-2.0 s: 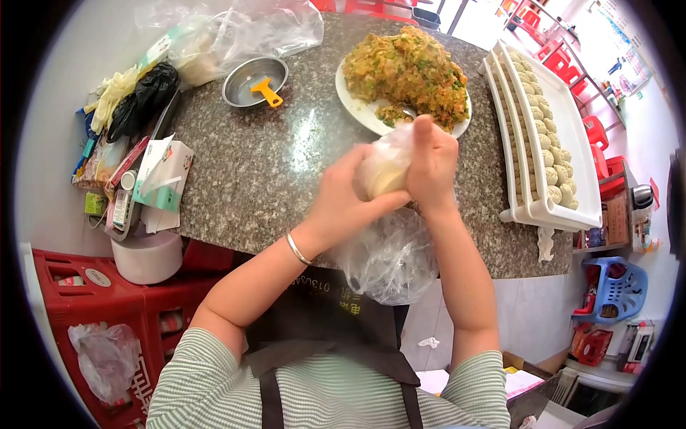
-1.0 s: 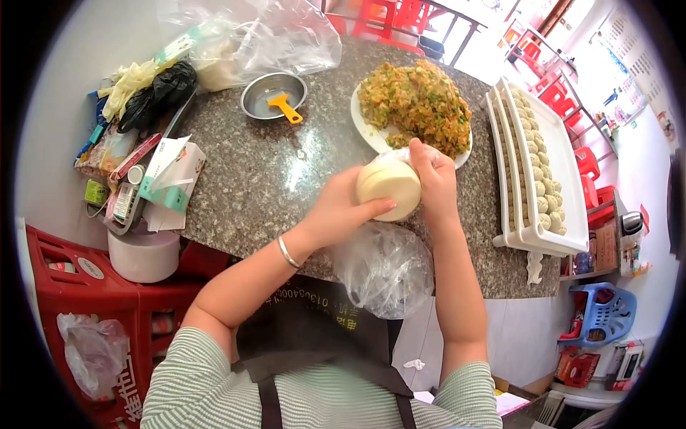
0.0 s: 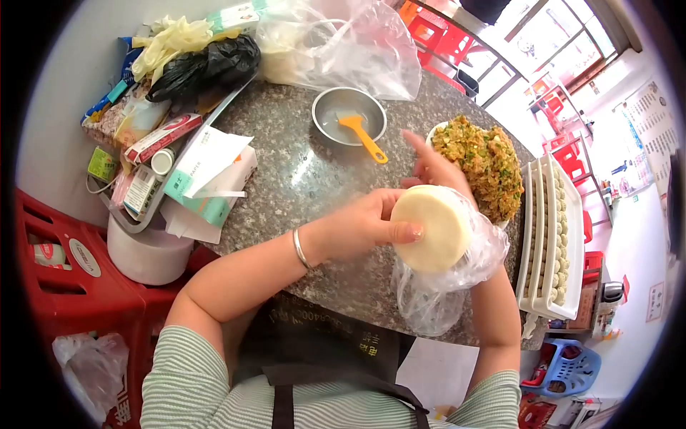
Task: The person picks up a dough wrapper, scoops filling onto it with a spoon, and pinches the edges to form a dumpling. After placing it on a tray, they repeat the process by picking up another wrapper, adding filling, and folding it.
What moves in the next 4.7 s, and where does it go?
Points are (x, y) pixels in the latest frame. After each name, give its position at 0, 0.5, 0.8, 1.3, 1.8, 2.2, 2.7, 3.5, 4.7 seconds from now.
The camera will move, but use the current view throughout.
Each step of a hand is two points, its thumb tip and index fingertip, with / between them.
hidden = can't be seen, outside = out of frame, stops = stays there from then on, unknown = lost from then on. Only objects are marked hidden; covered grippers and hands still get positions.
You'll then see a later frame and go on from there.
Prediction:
stack of round dough wrappers in clear plastic: (431, 228) (423, 200) (417, 190) (401, 170) (406, 177) (413, 199) (412, 207) (411, 206) (437, 287)
orange pastry brush: (363, 137) (377, 137) (437, 114) (472, 241) (516, 145) (379, 131) (493, 208) (499, 168) (371, 136)
left hand: (420, 234)/(437, 210) (414, 200)/(432, 188) (412, 188)/(427, 176) (392, 161)/(414, 160) (394, 166)/(416, 165) (403, 193)/(425, 186) (409, 207)/(426, 187) (407, 200)/(423, 194) (457, 274)/(453, 272)
right hand: (409, 189)/(406, 148) (391, 162)/(383, 137) (461, 128)/(448, 114) (512, 271)/(492, 253) (554, 166)/(535, 154) (395, 144)/(384, 130) (547, 232)/(519, 218) (547, 164)/(526, 164) (491, 275)/(486, 255)

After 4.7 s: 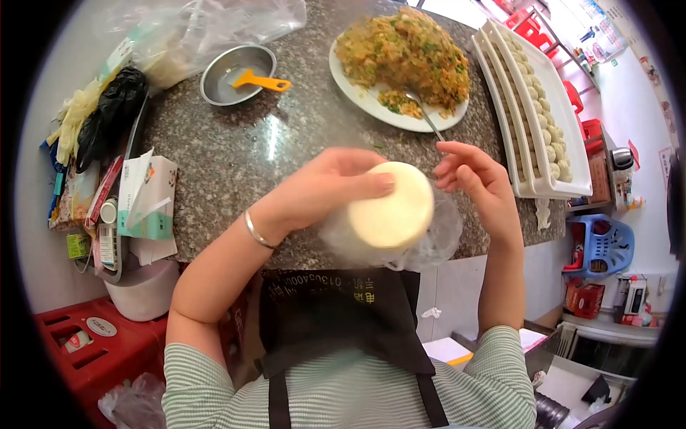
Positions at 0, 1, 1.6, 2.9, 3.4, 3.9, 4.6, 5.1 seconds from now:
stack of round dough wrappers in clear plastic: (390, 206) (414, 230) (415, 224) stops
metal spoon: (428, 118) (428, 118) (433, 118) (402, 136) (415, 121) (404, 124) (402, 107) (401, 95)
round dough wrapper: hidden (424, 223) (395, 155) (363, 119) (361, 126) (354, 108) (377, 97) (391, 114)
left hand: (392, 184)/(398, 182) (409, 220)/(418, 197) (384, 138)/(395, 136) (342, 93)/(365, 92) (340, 99)/(364, 98) (335, 88)/(359, 91) (374, 107)/(365, 81) (382, 126)/(386, 111)
right hand: (451, 170)/(437, 147) (437, 213)/(441, 207) (456, 149)/(453, 132) (442, 164)/(432, 151) (441, 152)/(434, 137) (438, 159)/(432, 142) (395, 107)/(390, 97) (403, 114)/(399, 111)

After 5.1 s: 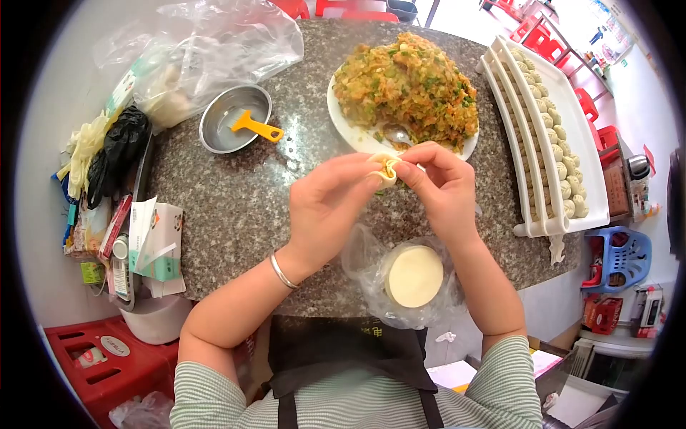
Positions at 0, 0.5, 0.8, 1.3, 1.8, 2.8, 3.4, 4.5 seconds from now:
round dough wrapper: (384, 171) (387, 179) (384, 176) (384, 180) (380, 183) (393, 185) (392, 190) (390, 195)

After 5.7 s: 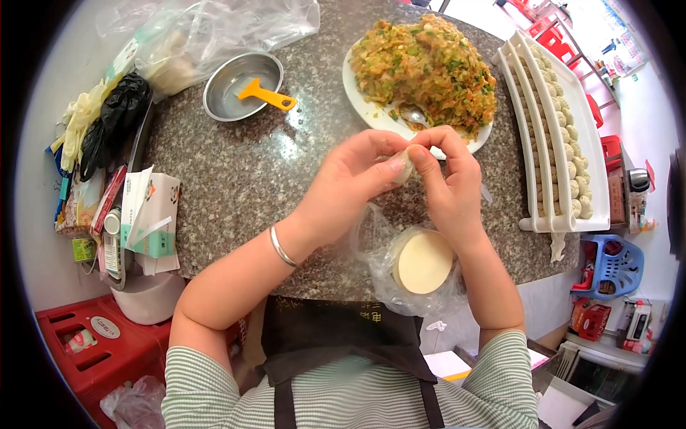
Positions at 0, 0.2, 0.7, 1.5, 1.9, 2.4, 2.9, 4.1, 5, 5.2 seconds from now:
round dough wrapper: (402, 166) (409, 162) (406, 164) (584, 149) hidden hidden hidden hidden hidden hidden
left hand: (399, 158)/(405, 146) (392, 150)/(408, 138) (388, 143)/(416, 148) (429, 255)/(438, 235) (426, 251)/(430, 236) (424, 250)/(428, 230) (425, 253)/(425, 236) (420, 253)/(428, 239) (427, 274)/(425, 268) (429, 272)/(427, 269)
right hand: (416, 148)/(418, 149) (429, 142)/(425, 140) (430, 151)/(426, 129) (582, 148)/(582, 140) (593, 142)/(588, 134) (445, 250)/(451, 240) (442, 246)/(449, 240) (441, 253)/(450, 245) (441, 273)/(446, 255) (442, 272)/(447, 255)

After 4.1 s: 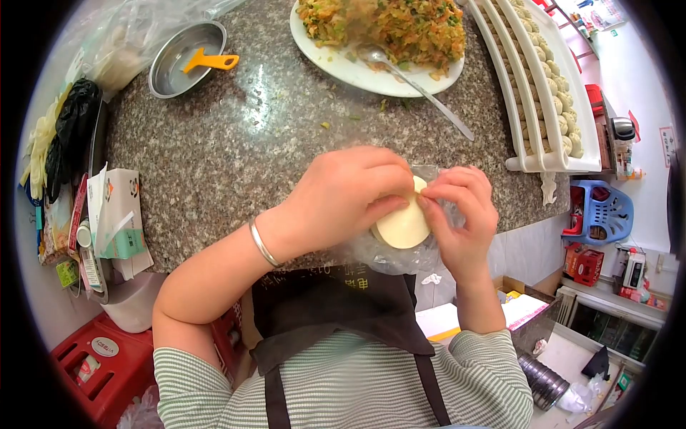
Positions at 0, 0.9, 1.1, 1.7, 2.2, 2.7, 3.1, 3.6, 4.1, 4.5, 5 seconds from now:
metal spoon: (422, 91) (422, 91) (422, 91) (422, 91) (422, 91) (412, 78) (415, 81) (400, 110) (383, 94) (397, 106) (418, 78)
round dough wrapper: (403, 213) (411, 209) (410, 209) (409, 210) (377, 135) (369, 132) (358, 124) (348, 94) (343, 93) (335, 100) (335, 77)
left hand: (398, 203)/(405, 185) (410, 227)/(407, 220) (411, 224)/(408, 220) (409, 223)/(405, 217) (352, 99)/(373, 101) (357, 112)/(373, 113) (350, 116)/(364, 105) (314, 71)/(351, 66) (308, 70)/(343, 64) (304, 73)/(338, 69) (349, 88)/(346, 55)
right hand: (423, 201)/(432, 190) (426, 223)/(429, 202) (426, 222)/(429, 202) (429, 216)/(432, 194) (453, 137)/(467, 108) (444, 111)/(436, 90) (445, 110)/(438, 90) (437, 147)/(430, 123) (422, 130)/(412, 108) (433, 159)/(422, 129) (450, 115)/(443, 94)

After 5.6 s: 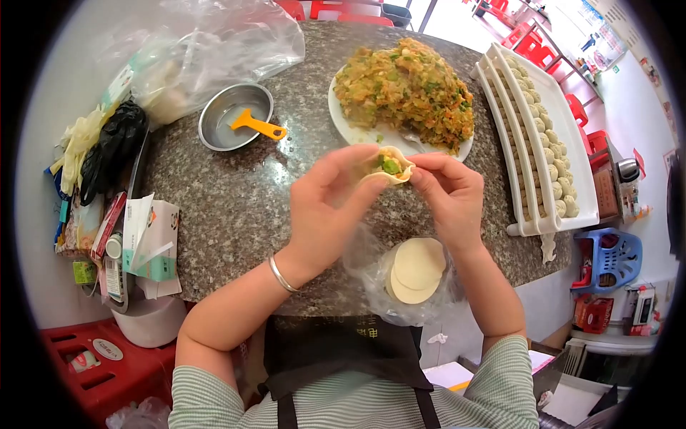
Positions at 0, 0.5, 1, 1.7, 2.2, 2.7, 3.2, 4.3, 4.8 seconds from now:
round dough wrapper: (390, 166) (384, 164) (395, 180) (398, 180) (391, 184) (396, 182) (397, 184) (388, 185) (394, 190)
left hand: (379, 183)/(374, 149) (372, 178)/(378, 159) (387, 191)/(395, 177) (387, 194)/(392, 180) (385, 193)/(386, 166) (386, 194)/(391, 180) (384, 187)/(384, 173) (380, 184)/(378, 167) (382, 189)/(384, 182)
right hand: (408, 174)/(405, 160) (401, 162)/(399, 156) (406, 177)/(405, 172) (409, 172)/(409, 171) (404, 174)/(406, 172) (407, 175)/(409, 173) (408, 175)/(408, 174) (402, 176)/(402, 173) (401, 176)/(403, 172)

